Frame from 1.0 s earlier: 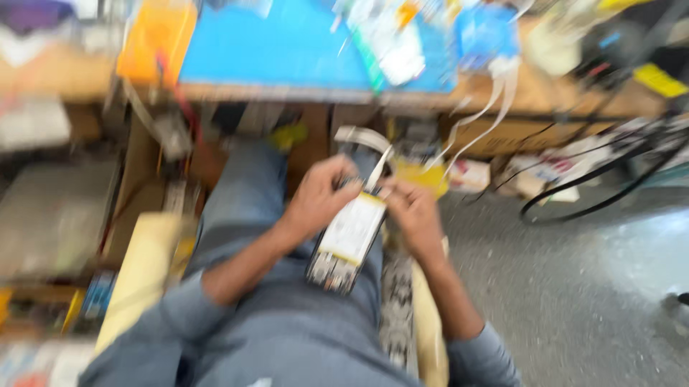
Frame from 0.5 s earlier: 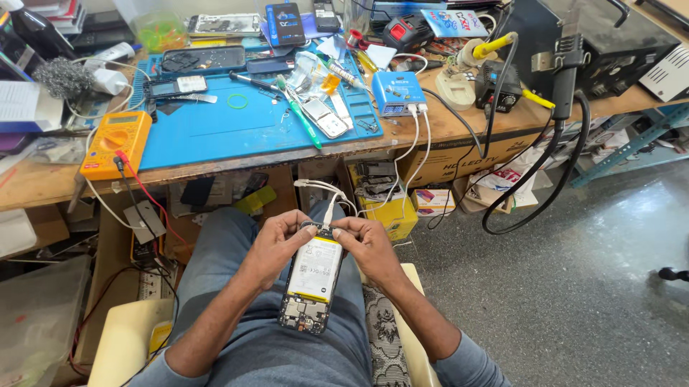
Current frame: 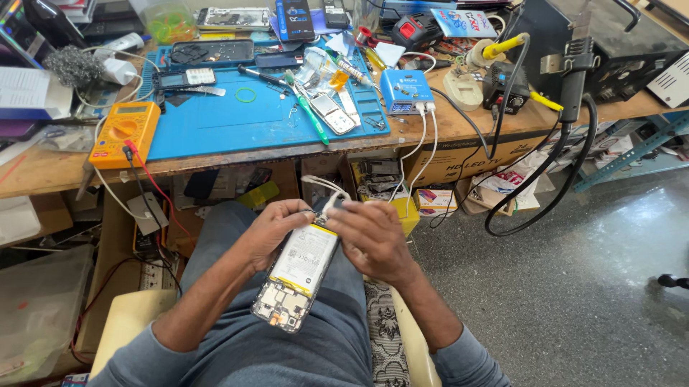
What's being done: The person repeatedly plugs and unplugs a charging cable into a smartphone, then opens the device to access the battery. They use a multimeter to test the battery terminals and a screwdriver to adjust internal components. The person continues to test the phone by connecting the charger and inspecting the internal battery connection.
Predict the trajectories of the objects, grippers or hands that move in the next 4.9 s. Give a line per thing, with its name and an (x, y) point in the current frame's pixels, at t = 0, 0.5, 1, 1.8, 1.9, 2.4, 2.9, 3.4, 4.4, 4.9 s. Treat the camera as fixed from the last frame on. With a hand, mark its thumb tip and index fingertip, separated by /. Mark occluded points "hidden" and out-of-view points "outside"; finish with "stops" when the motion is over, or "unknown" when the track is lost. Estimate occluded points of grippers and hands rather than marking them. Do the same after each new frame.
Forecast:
smartphone with exposed battery: (297, 273) (308, 261) (334, 196) (322, 198) (322, 198) (321, 199) (314, 187) (248, 94) (215, 107) (211, 96)
white multi-head charging cable: (338, 190) (345, 208) (345, 256) (342, 269) (342, 270) (341, 268) (347, 253) (339, 217) (272, 205) (267, 196)
orange digital multimeter: (124, 134) (124, 134) (124, 134) (124, 134) (124, 134) (124, 134) (124, 134) (124, 134) (119, 115) (138, 114)
left hand: (312, 216)/(314, 220) (302, 219)/(323, 208) (315, 205)/(320, 188) (311, 183)/(314, 170) (311, 183)/(313, 170) (308, 181)/(310, 166) (291, 176)/(286, 142) (225, 179)/(206, 144) (103, 117)/(91, 119) (121, 112)/(109, 115)
right hand: (344, 235)/(332, 220) (343, 235)/(337, 229) (337, 233)/(337, 222) (329, 238)/(330, 222) (329, 237)/(331, 223) (328, 237)/(329, 222) (329, 220)/(331, 204) (275, 114)/(270, 107) (211, 161)/(214, 116) (289, 150)/(288, 110)

